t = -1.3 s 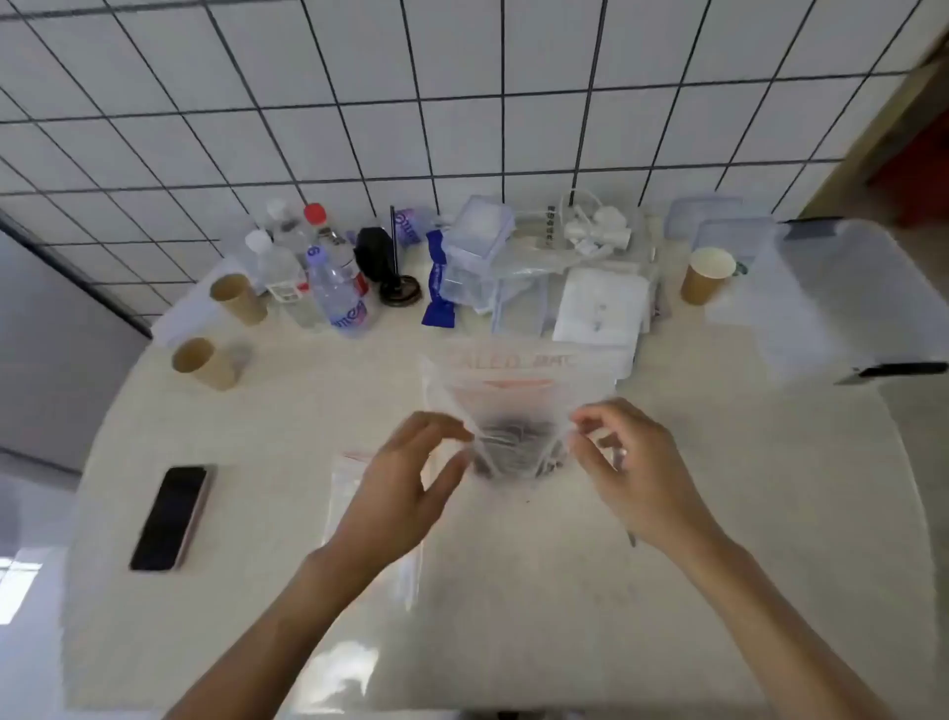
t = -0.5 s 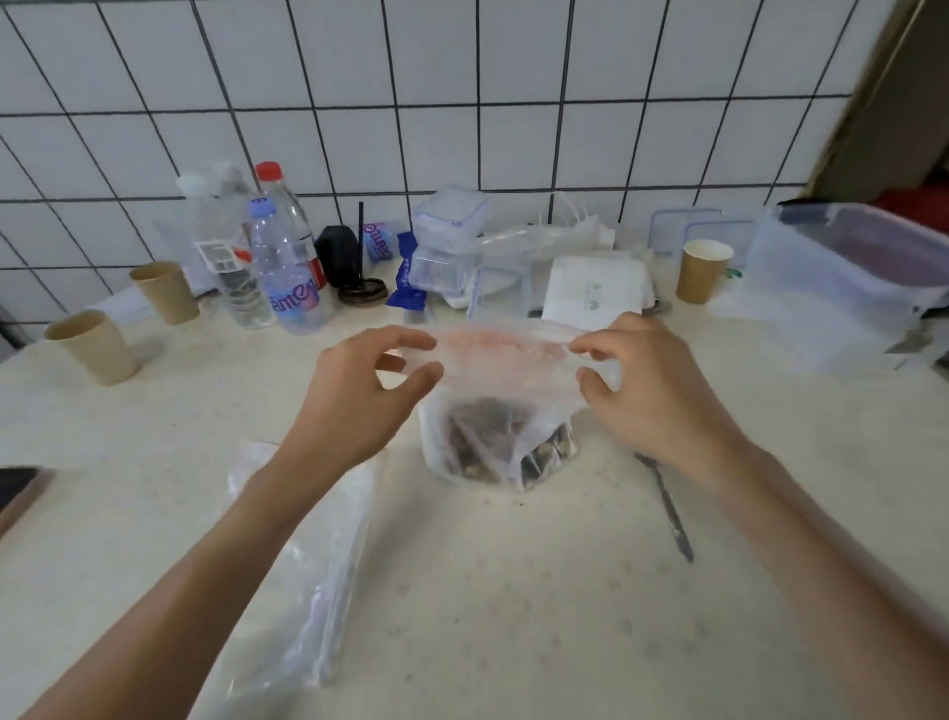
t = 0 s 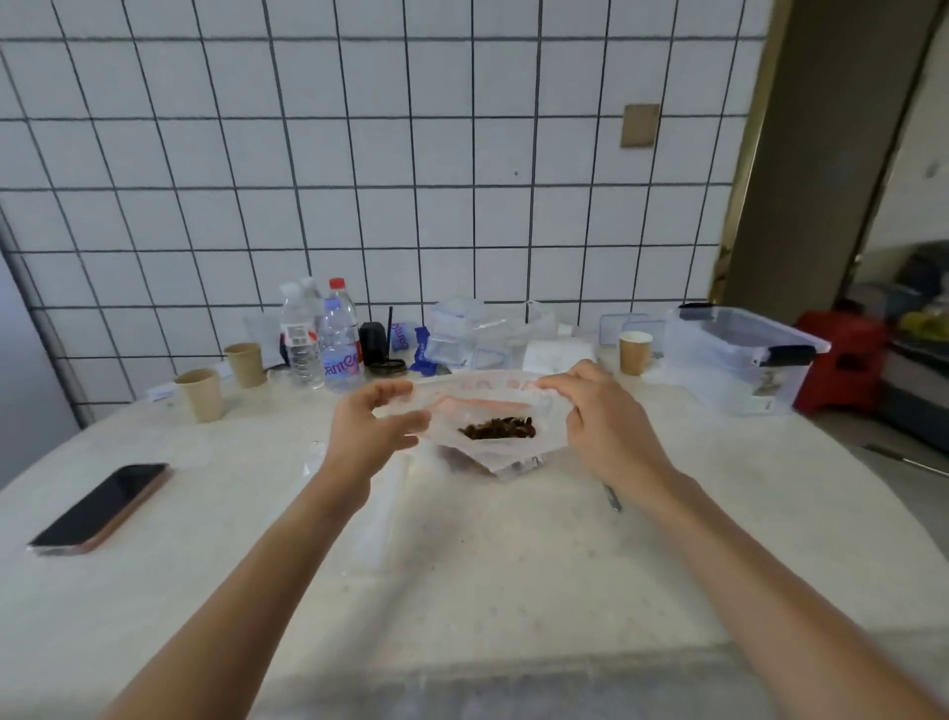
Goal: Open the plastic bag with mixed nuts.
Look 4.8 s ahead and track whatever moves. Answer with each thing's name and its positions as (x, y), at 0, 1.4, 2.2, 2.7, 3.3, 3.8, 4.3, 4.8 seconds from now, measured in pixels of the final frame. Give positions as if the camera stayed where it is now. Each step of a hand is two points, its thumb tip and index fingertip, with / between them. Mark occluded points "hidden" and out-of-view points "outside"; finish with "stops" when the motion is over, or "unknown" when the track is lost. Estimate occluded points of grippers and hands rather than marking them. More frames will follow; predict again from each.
left hand: (428, 418)/(412, 390) (421, 387)/(430, 391) (429, 403)/(461, 407) (423, 386)/(419, 416) (436, 396)/(441, 416) (432, 376)/(434, 410) (443, 415)/(445, 440) (437, 424)/(454, 409)
right hand: (582, 412)/(537, 381) (548, 379)/(572, 402) (573, 394)/(565, 382) (568, 391)/(550, 399) (529, 392)/(519, 406) (536, 387)/(526, 407) (523, 423)/(530, 447) (549, 415)/(539, 406)

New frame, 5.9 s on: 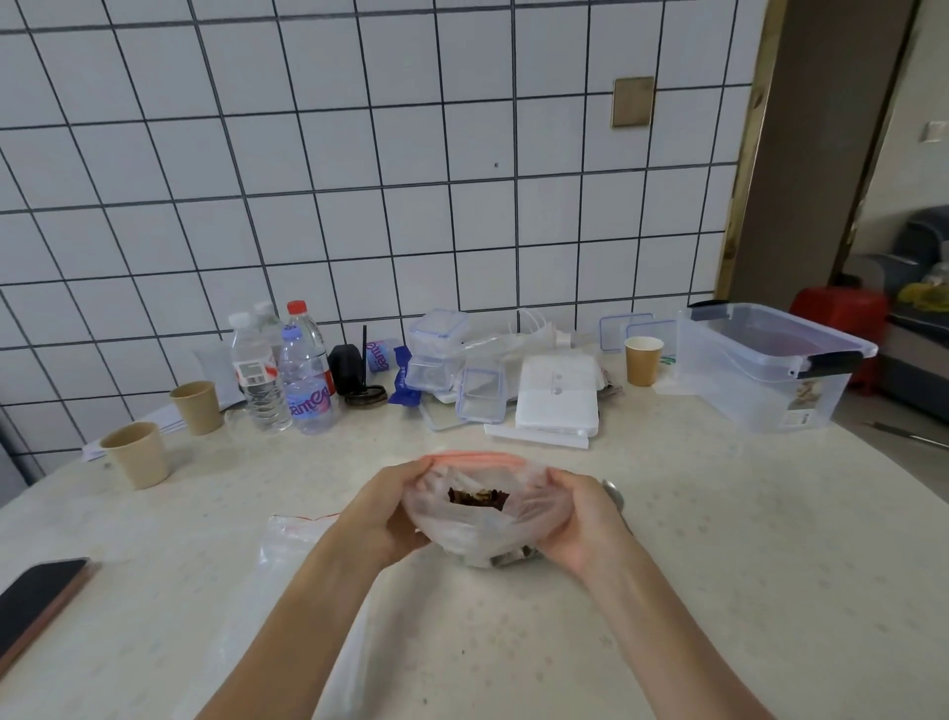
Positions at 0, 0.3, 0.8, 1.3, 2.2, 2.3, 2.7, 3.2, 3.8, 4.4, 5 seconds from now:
translucent plastic bag of mixed nuts: (485, 506) (482, 505) (488, 508) (480, 491) (481, 518) (479, 519) (483, 517) (483, 523) (486, 538) (481, 521) (476, 497)
left hand: (435, 465)/(450, 476) (435, 477)/(448, 482) (421, 485)/(417, 528) (428, 509)/(438, 496) (434, 476)/(431, 501) (429, 473)/(431, 498) (439, 485)/(439, 492) (444, 489)/(406, 471) (464, 517)/(439, 531) (476, 547)/(437, 485) (450, 484)/(429, 460)
right hand: (531, 479)/(538, 480) (536, 463)/(523, 469) (533, 487)/(548, 525) (544, 489)/(526, 480) (533, 483)/(531, 502) (530, 491)/(523, 505) (538, 479)/(534, 489) (538, 487)/(537, 509) (506, 525)/(528, 538) (499, 542)/(514, 494) (497, 504)/(508, 463)

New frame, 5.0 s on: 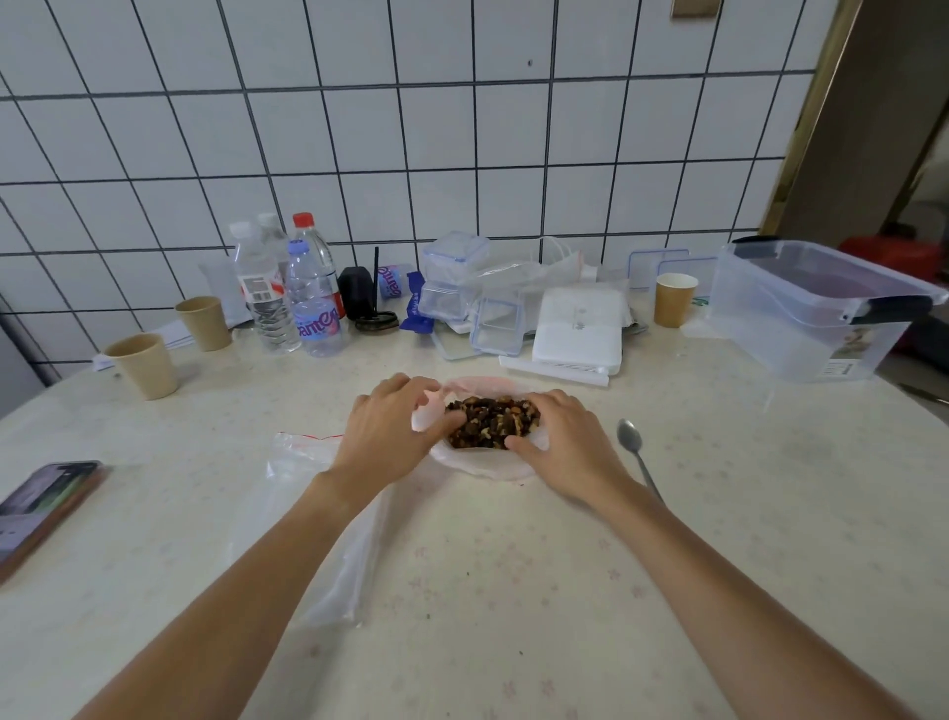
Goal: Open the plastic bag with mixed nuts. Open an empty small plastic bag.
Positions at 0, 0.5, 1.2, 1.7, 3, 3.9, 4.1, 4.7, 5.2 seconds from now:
small clear zip bag with red seal: (323, 512) (331, 522) (331, 509) (449, 464) (500, 434) (505, 420) (501, 408) (509, 421) (509, 430)
left hand: (461, 413)/(439, 387) (322, 486)/(307, 470) (322, 435)/(316, 435) (450, 381)/(399, 346) (451, 374)/(455, 380) (469, 415)/(439, 407) (442, 391)/(425, 402) (459, 416)/(472, 412) (456, 417)/(478, 406)
right hand: (508, 436)/(522, 395) (460, 519)/(455, 511) (442, 509)/(450, 488) (489, 367)/(482, 381) (557, 374)/(546, 375) (533, 419)/(581, 422) (559, 408)/(576, 402) (573, 405)/(562, 407) (571, 415)/(582, 436)

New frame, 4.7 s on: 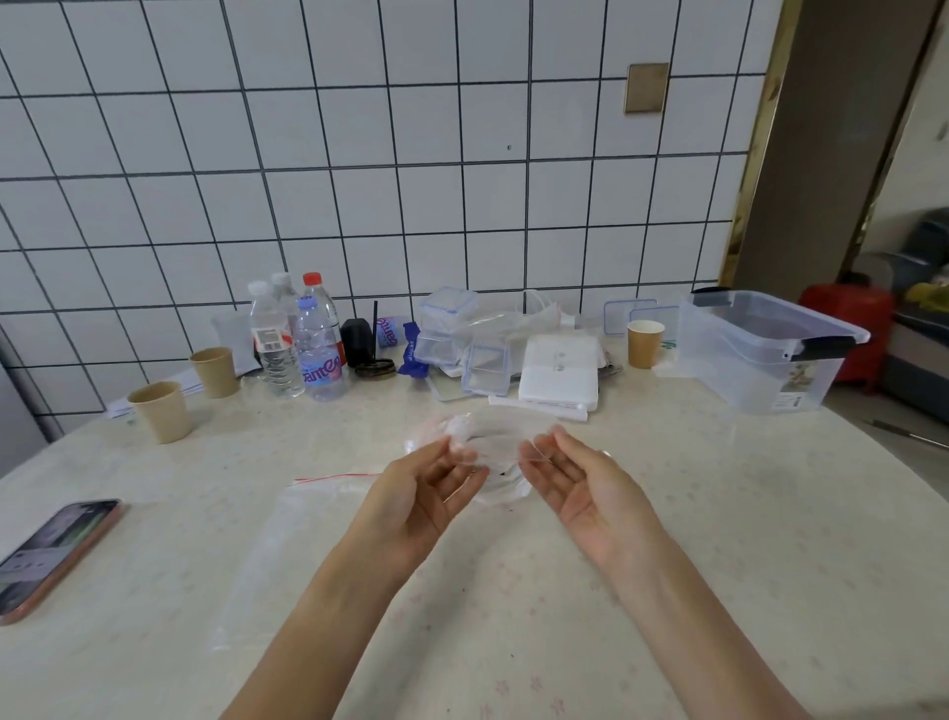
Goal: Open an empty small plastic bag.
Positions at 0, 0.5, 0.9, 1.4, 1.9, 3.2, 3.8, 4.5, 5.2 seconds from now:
small clear zip bag with red seal: (497, 445) (496, 450) (490, 448) (502, 455) (506, 472) (505, 468) (505, 506) (501, 546) (501, 546)
left hand: (454, 442)/(466, 439) (452, 440)/(470, 432) (450, 448)/(442, 461) (466, 461)/(469, 448) (460, 436)/(485, 445) (454, 474)/(446, 470) (471, 477)/(475, 504) (503, 562)/(488, 513) (497, 557)/(484, 524)
right hand: (550, 430)/(542, 433) (547, 437)/(556, 452) (537, 448)/(544, 454) (555, 456)/(571, 455) (555, 456)/(572, 473) (547, 480)/(546, 472) (542, 487)/(538, 509) (519, 533)/(507, 537) (511, 552)/(525, 539)

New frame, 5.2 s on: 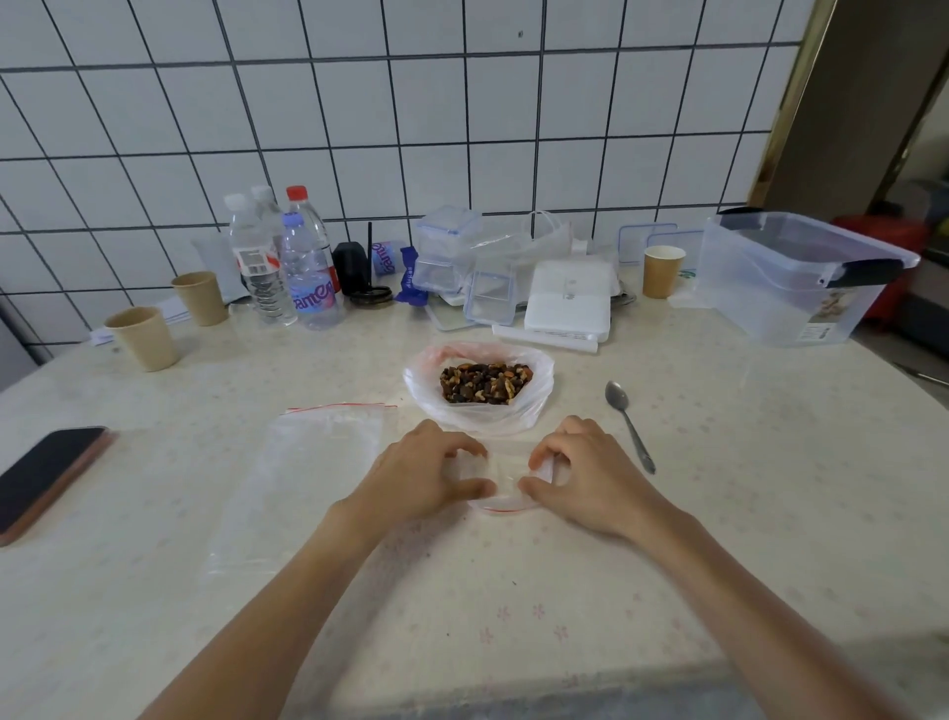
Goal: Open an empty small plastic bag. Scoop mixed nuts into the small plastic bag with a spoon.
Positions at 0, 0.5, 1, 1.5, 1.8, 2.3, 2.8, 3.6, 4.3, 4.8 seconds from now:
metal spoon: (630, 425) (641, 424) (628, 408) (529, 349) (492, 331) (503, 333) (501, 346) (522, 337) (519, 353) (533, 337)
left hand: (500, 487)/(486, 454) (435, 398)/(424, 411) (418, 376)/(389, 362) (446, 389)/(439, 369) (444, 394)/(431, 358) (444, 390)/(437, 348) (444, 388)/(436, 345) (481, 399)/(469, 417) (485, 426)/(486, 430) (430, 369)/(402, 377)
right hand: (515, 482)/(529, 469) (608, 418)/(618, 437) (640, 412)/(637, 421) (554, 364)/(555, 369) (532, 337)/(532, 355) (531, 338)/(530, 371) (545, 353)/(530, 372) (580, 328)/(564, 354) (560, 330)/(570, 376) (585, 319)/(574, 359)

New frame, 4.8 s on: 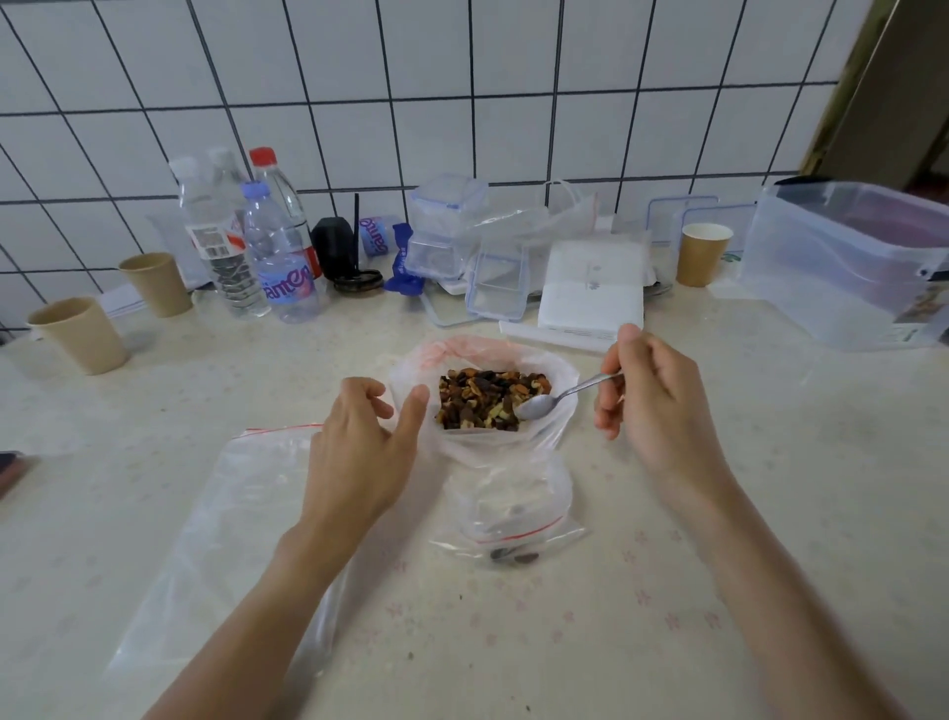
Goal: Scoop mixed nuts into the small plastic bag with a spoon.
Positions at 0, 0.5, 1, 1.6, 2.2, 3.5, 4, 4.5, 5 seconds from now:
metal spoon: (574, 390) (554, 408) (539, 408) (548, 395) (568, 403) (561, 404) (542, 407) (546, 404) (559, 385)
left hand: (419, 386)/(385, 393) (439, 418)/(428, 381) (443, 412)/(430, 376) (442, 402)/(396, 379) (483, 466)/(467, 483) (439, 390)/(397, 389) (440, 426)/(432, 395) (442, 406)/(425, 369) (431, 383)/(404, 374)
right hand: (627, 326)/(609, 379) (571, 349)/(576, 401) (560, 379)/(538, 400) (598, 369)/(564, 391) (611, 341)/(591, 381) (587, 352)/(575, 397) (568, 380)/(544, 402) (581, 382)/(549, 399) (609, 357)/(572, 379)

